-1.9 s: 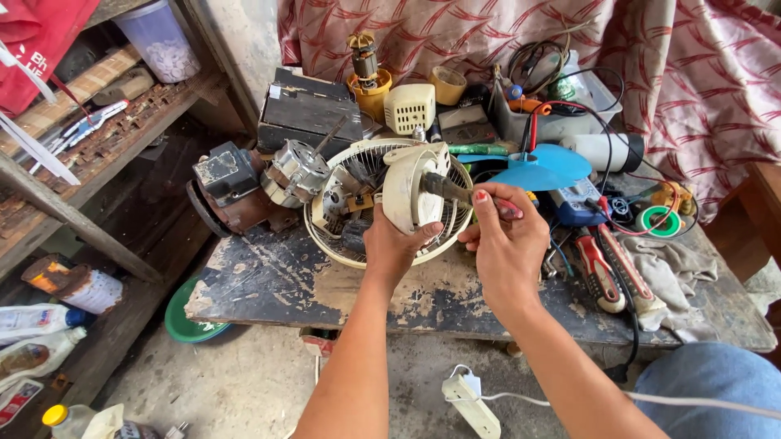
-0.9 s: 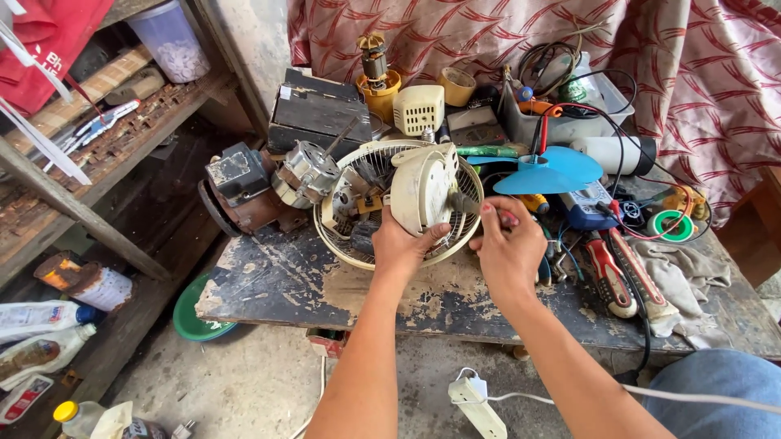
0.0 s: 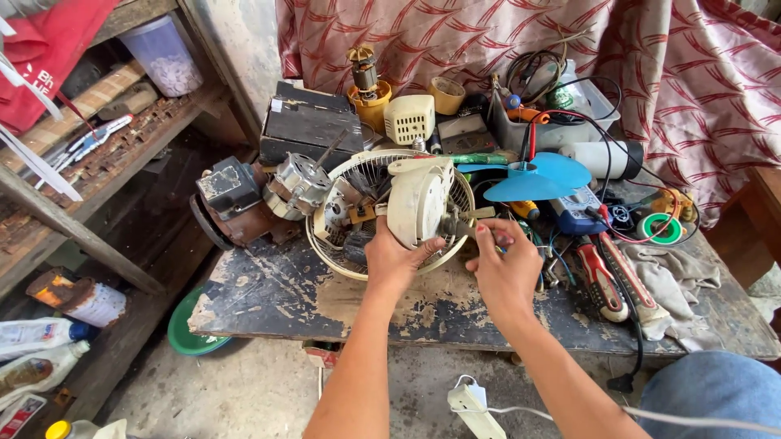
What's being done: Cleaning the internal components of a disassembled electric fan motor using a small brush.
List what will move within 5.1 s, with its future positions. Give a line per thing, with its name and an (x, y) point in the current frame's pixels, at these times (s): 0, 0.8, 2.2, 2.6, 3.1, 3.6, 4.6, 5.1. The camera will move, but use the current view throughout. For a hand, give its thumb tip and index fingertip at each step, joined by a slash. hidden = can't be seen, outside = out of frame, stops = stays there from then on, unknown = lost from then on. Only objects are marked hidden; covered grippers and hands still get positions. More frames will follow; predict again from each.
small red-handled paintbrush: (473, 230) (472, 211) (488, 257) (487, 249) (486, 232) (491, 244) stops
right hand: (485, 229)/(476, 227) (486, 215)/(479, 207) (505, 246)/(495, 247) (509, 244)/(504, 244) (515, 237)/(513, 236) (515, 244)/(516, 242) (512, 236)/(512, 235) (506, 239)/(499, 239)

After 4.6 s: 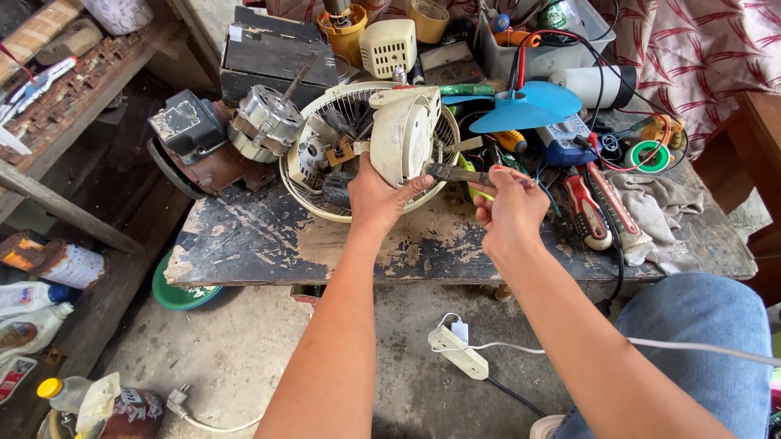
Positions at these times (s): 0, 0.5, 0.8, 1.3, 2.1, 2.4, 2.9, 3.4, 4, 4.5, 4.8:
small red-handled paintbrush: (477, 178) (477, 182) (474, 147) (475, 148) (469, 155) (470, 175) (475, 173) (473, 158) (468, 151) stops
right hand: (499, 169)/(499, 168) (493, 171)/(485, 172) (493, 150)/(487, 147) (491, 150)/(484, 145) (487, 149)/(478, 146) (486, 168)/(477, 167) (486, 166)/(477, 162) (489, 157)/(480, 151) (484, 152)/(476, 146) (482, 159)/(473, 155) (483, 161)/(474, 154)

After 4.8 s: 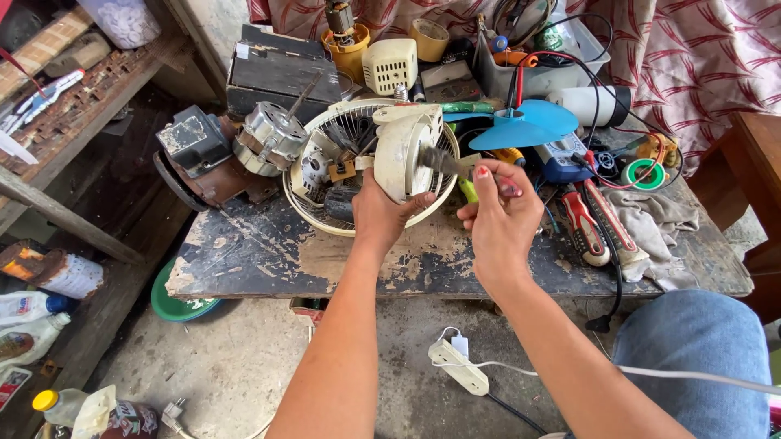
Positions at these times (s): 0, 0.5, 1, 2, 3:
small red-handled paintbrush: (467, 172) (467, 171) (467, 170) (478, 195) (472, 219)
right hand: (483, 176)/(474, 169) (482, 172)/(472, 166) (480, 170)/(471, 164) (491, 195)/(486, 188) (469, 224)/(466, 212)

